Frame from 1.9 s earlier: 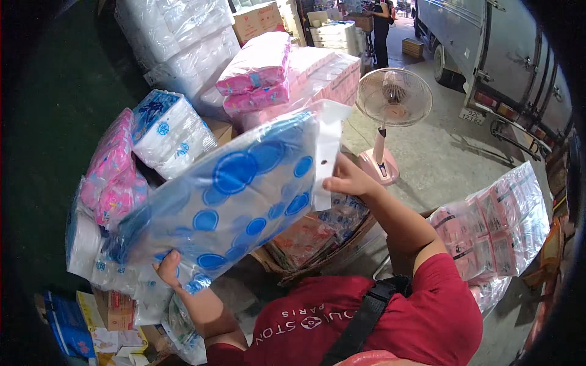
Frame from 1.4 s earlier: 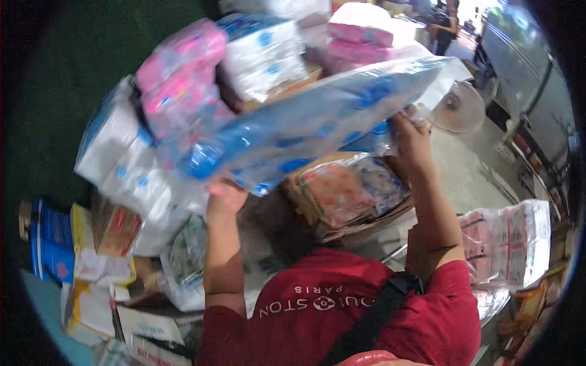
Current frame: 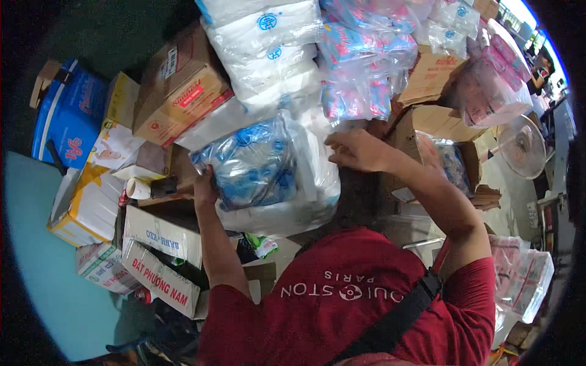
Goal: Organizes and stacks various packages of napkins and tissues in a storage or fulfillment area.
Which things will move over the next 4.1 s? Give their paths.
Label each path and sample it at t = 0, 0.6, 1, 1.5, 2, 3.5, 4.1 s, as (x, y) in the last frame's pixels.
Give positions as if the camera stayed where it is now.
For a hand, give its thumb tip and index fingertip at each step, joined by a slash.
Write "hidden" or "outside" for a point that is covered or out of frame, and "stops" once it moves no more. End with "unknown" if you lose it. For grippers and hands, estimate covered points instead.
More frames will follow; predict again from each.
clear pack with orange dots: (428, 156) (428, 156) (428, 156) (428, 156) (422, 163) (375, 132) (252, 161)
left hand: (209, 165)/(209, 161) (234, 139)/(220, 136) (416, 137)/(418, 124) (426, 154)/(426, 143) (423, 149)/(421, 145) (298, 147)/(289, 135) (207, 178)/(202, 177)
right hand: (335, 157)/(333, 140) (462, 136)/(460, 134) (462, 166)/(462, 170) (437, 187)/(441, 185) (424, 185)/(430, 184) (475, 134)/(467, 107) (460, 129)/(453, 109)

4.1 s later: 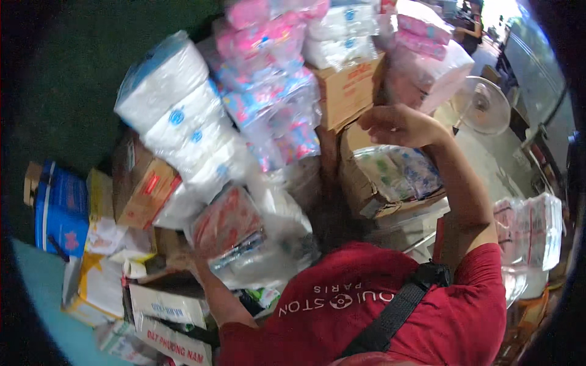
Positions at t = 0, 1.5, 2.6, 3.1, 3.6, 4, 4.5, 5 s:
pink tissue multipack: (424, 20) (449, 26) (466, 41) (464, 88) (467, 105) (439, 139) (427, 163) (446, 155)
left hand: (197, 241)/(194, 241) (450, 53)/(440, 28) (456, 62)/(457, 55) (405, 113)/(387, 98) (399, 139)/(394, 131) (395, 144)/(387, 138) (398, 161)/(391, 143) (415, 36)/(404, 32)
right hand: (378, 139)/(366, 123) (489, 109)/(482, 102) (484, 86)/(466, 85) (483, 84)/(477, 79) (509, 117)/(498, 104) (478, 153)/(474, 142) (454, 166)/(455, 156) (458, 79)/(461, 74)

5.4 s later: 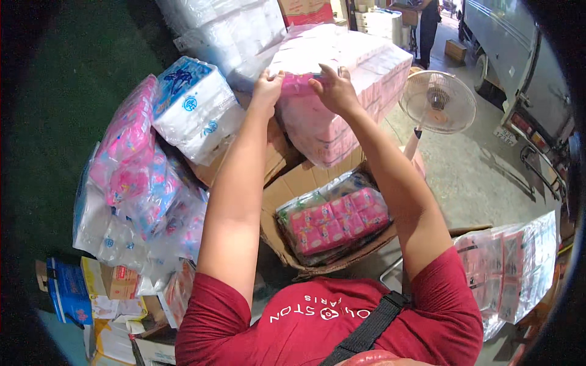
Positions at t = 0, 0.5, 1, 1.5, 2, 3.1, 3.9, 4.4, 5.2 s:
pink tissue multipack: (305, 60) (311, 81) (297, 118) (308, 175) (350, 209) (327, 231) stops
pink tissue multipack: (124, 126) (124, 126) (124, 126) (124, 126) (124, 126) (124, 126) (115, 122) (135, 158) (277, 149)
left hand: (281, 72)/(260, 69) (274, 111)/(279, 108) (259, 155)/(265, 145) (240, 210)/(242, 189) (296, 214)/(281, 197) (200, 184)/(186, 164) (114, 133)/(102, 118) (180, 192)/(173, 170) (169, 187)/(200, 167)
right hand: (312, 82)/(324, 64) (335, 109)/(339, 91) (357, 131)/(356, 121) (402, 134)/(389, 132) (403, 188)/(405, 180) (335, 203)/(329, 185) (155, 184)/(161, 161) (197, 134)/(166, 144) (406, 133)/(394, 126)

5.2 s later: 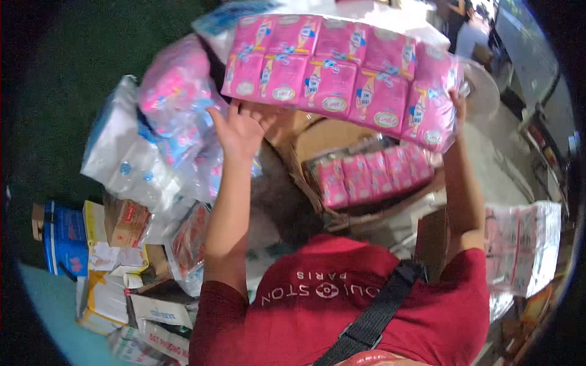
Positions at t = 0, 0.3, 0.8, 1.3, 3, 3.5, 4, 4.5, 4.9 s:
pink tissue multipack: (343, 78) (386, 123) (378, 173) (376, 170) (369, 176) (369, 176) (369, 176) (369, 176) hidden
pink tissue multipack: (174, 75) (174, 75) (174, 75) (174, 75) (169, 75) (184, 95) (208, 97) (306, 132) (381, 159)
left hand: (212, 107)/(248, 93) (270, 125)/(294, 123) (333, 187)/(322, 167) (364, 211)/(366, 180) (187, 103)/(165, 85) (227, 163)/(212, 149) (158, 166)/(170, 150) (219, 163)/(217, 145) (331, 188)/(320, 156)
right hand: (452, 92)/(441, 85) (471, 117)/(463, 115) (432, 140)/(434, 133) (397, 189)/(395, 162) (214, 100)/(228, 91) (227, 94)/(224, 95) (294, 105)/(287, 92) (415, 114)/(410, 91) (439, 128)/(443, 107)

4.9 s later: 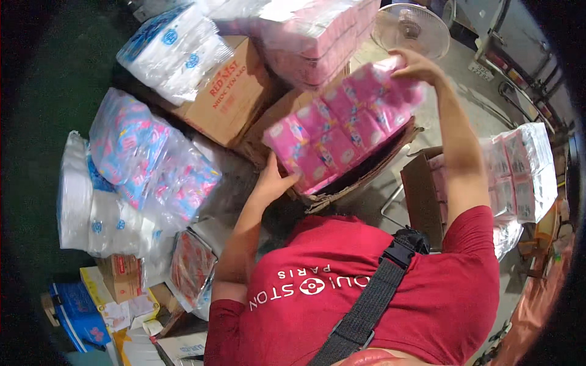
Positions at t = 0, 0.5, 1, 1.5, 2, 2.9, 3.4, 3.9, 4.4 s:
pink tissue multipack: (343, 125) (346, 133) (347, 136) (346, 139) (345, 141) (344, 137) (343, 142) (327, 165) (327, 165)
blue and pink tissue multipack: (124, 142) (124, 142) (124, 142) (124, 142) (124, 142) (124, 142) (124, 142) (124, 142) (115, 133)
left hand: (299, 171)/(279, 142) (326, 173)/(307, 139) (329, 189)/(322, 157) (323, 191)/(319, 162) (322, 190)/(315, 164) (297, 163)/(293, 170) (330, 178)/(321, 155) (177, 159)/(164, 145) (125, 150)/(118, 150)
right hand: (396, 77)/(394, 55) (376, 125)/(381, 100) (382, 139)/(380, 105) (379, 147)/(378, 112) (378, 148)/(377, 111) (403, 106)/(406, 100) (373, 115)/(378, 92) (357, 137)/(353, 114) (244, 195)/(219, 167)

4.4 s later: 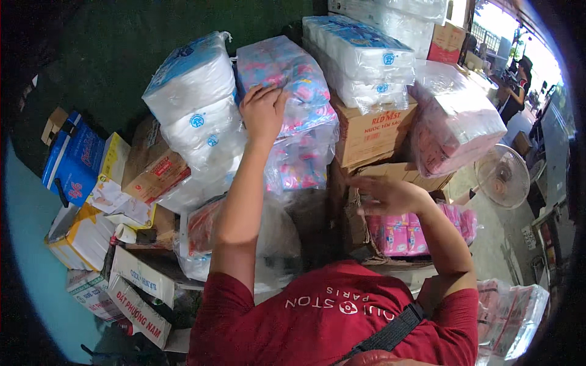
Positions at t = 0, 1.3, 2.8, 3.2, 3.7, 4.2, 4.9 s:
blue and pink tissue multipack: (282, 75) (435, 195) (425, 228) stops
left hand: (290, 96)/(281, 90) (335, 192)/(353, 189) (418, 238)/(420, 211) unknown
right hand: (361, 213)/(352, 179) (507, 202)/(502, 185) (452, 216)/(462, 206) unknown

